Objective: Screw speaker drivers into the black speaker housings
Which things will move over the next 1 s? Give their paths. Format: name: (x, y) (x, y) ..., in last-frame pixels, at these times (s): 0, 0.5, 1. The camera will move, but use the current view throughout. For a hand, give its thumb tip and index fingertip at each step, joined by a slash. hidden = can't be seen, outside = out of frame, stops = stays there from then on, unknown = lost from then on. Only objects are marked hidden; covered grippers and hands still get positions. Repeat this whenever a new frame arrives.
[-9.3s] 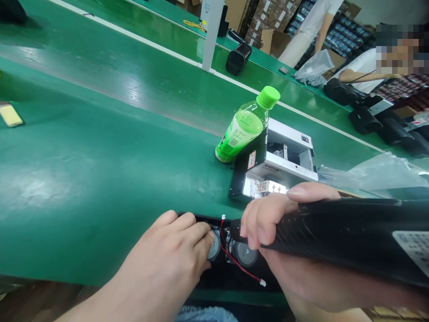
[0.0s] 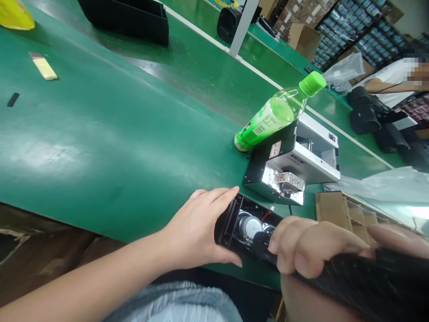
black electric screwdriver: (359, 282) (353, 283) (350, 284)
right hand: (334, 240)/(332, 252) (364, 264)/(304, 284) (352, 273)/(306, 282)

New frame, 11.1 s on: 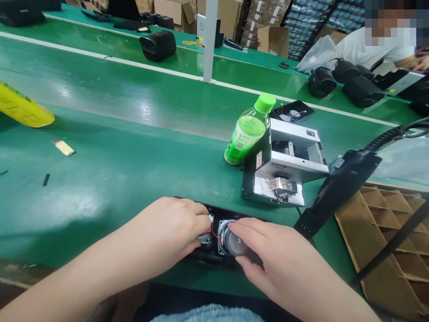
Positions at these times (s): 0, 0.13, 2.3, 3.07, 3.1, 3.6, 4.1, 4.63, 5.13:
black electric screwdriver: (337, 191) (337, 191) (337, 191) hidden hidden outside outside (413, 213) (369, 201)
round silver speaker driver: (203, 233) (203, 232) (200, 224) hidden hidden hidden hidden hidden hidden
round silver speaker driver: (234, 239) (238, 240) (246, 240) stops
left hand: (195, 240)/(202, 236) (204, 243)/(209, 232) (186, 252)/(203, 198) (237, 250)/(243, 240) (238, 250)/(243, 241) (243, 256)/(245, 238) (237, 249)/(243, 243) (242, 247)/(247, 243) (243, 244)/(244, 242)

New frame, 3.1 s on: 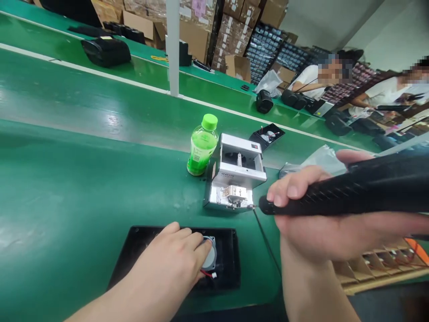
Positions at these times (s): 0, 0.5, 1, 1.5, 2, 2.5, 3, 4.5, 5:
black electric screwdriver: (352, 191) (297, 157) (293, 219) (284, 210) (262, 204) (258, 207) (268, 219) (276, 279) hidden
left hand: (198, 265)/(203, 254) (203, 271)/(206, 250) (197, 264)/(203, 257) (201, 261)/(205, 256) (202, 258)/(203, 256) (202, 255)/(203, 259) (202, 260)/(202, 258) (204, 265)/(198, 268) (206, 265)/(200, 268)
right hand: outside/(333, 157) (355, 175)/(275, 141) (312, 216)/(297, 186) (308, 214)/(278, 187) (304, 213)/(255, 188) (281, 216)/(250, 193) (276, 252)/(232, 202) (299, 262)/(298, 232) unknown

